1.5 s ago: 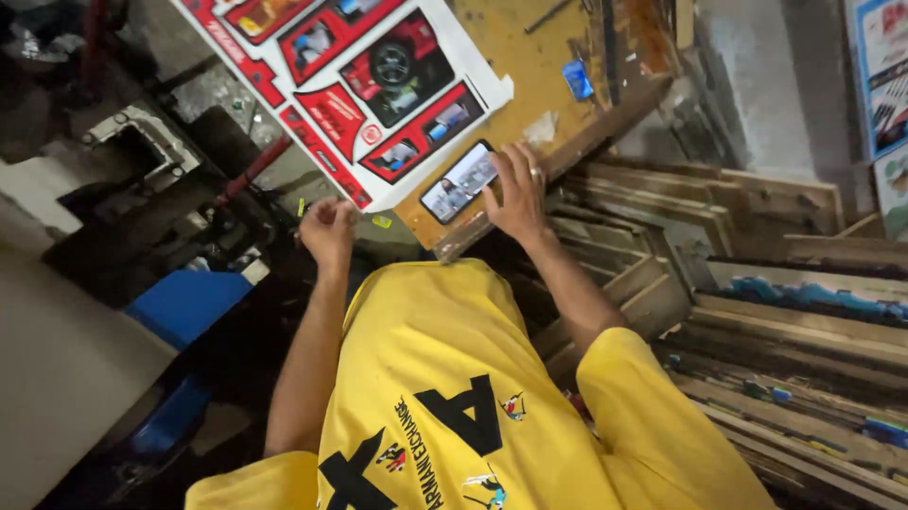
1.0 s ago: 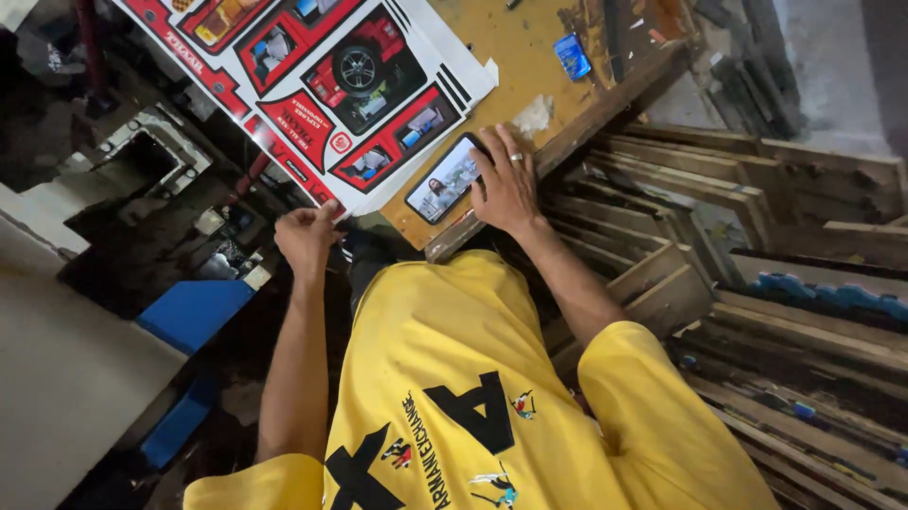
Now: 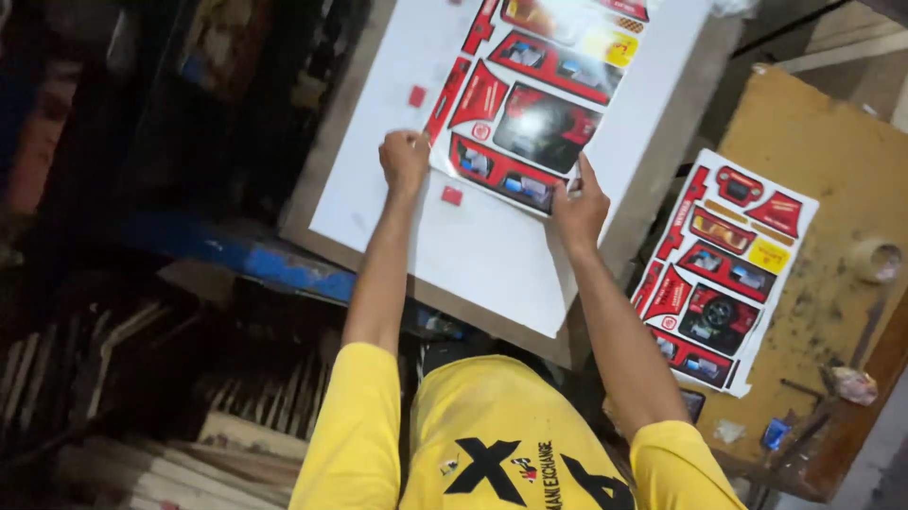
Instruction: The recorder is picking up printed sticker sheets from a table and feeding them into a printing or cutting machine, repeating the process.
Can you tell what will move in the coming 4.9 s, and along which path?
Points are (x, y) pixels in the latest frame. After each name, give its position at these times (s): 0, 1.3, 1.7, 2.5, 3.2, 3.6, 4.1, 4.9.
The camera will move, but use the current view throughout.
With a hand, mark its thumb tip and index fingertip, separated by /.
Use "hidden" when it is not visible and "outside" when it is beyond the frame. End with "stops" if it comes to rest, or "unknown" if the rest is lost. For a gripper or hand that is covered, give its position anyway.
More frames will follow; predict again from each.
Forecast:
red car sticker sheet: (718, 276) (706, 229) (709, 239) (565, 99) hidden hidden hidden hidden
red car sticker sheet: hidden hidden (739, 297) (739, 297) (739, 297) (740, 255) (767, 254) (761, 249)
left hand: (426, 137)/(424, 147) (583, 284)/(572, 285) (622, 258)/(617, 262) (434, 150)/(430, 162) (528, 264)/(529, 282) (593, 304)/(585, 303) (605, 289)/(593, 295) (557, 365)/(561, 368)
right hand: (562, 184)/(583, 156) (677, 390)/(713, 381) (669, 328)/(707, 328) (572, 211)/(591, 183) (591, 375)/(592, 359) (699, 408)/(706, 402) (732, 352)/(755, 345) (721, 325)/(784, 343)

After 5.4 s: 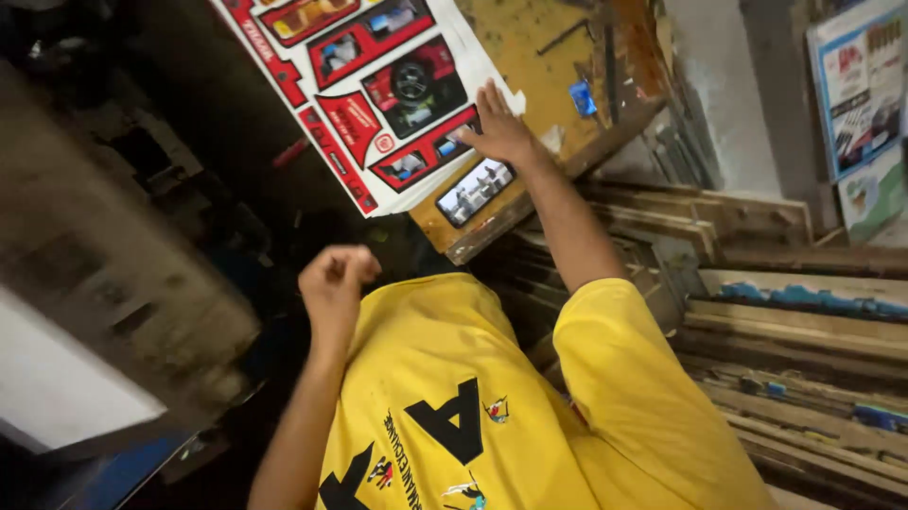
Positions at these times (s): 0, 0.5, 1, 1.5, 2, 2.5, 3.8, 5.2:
red car sticker sheet: (369, 51) (368, 27) (369, 40) (279, 68) outside outside hidden hidden
red car sticker sheet: hidden hidden hidden (418, 54) (418, 54) (418, 54) (319, 66) hidden
left hand: (362, 251)/(366, 258) (342, 192)/(324, 192) (338, 191)/(335, 202) (280, 206)/(283, 201) (71, 305)/(85, 308) (67, 395)/(82, 394) (314, 194)/(320, 191) (208, 365)/(223, 354)
right hand: (461, 136)/(485, 87) (468, 145)/(475, 79) (461, 142)/(471, 85) (412, 167)/(394, 150) (211, 216)/(180, 179) (288, 216)/(258, 189) (430, 159)/(431, 132) (373, 207)/(375, 154)

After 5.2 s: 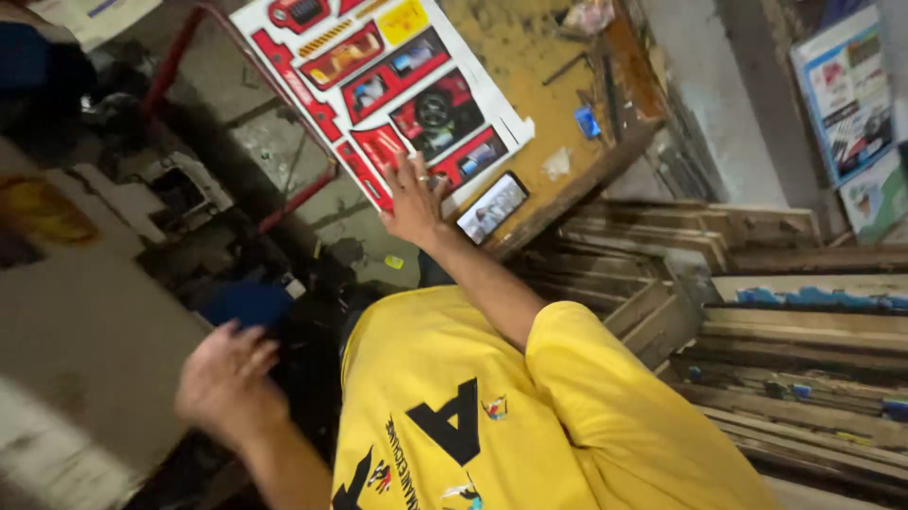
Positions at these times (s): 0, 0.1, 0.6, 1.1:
red car sticker sheet: (392, 84) (392, 84) (392, 84) (348, 52)
left hand: (223, 347)/(238, 338) (319, 286)/(323, 275) (371, 251)/(363, 245) (355, 177)/(358, 171)
right hand: (385, 210)/(385, 160) (377, 222)/(378, 166) (374, 218)/(365, 165) (455, 145)/(461, 122)

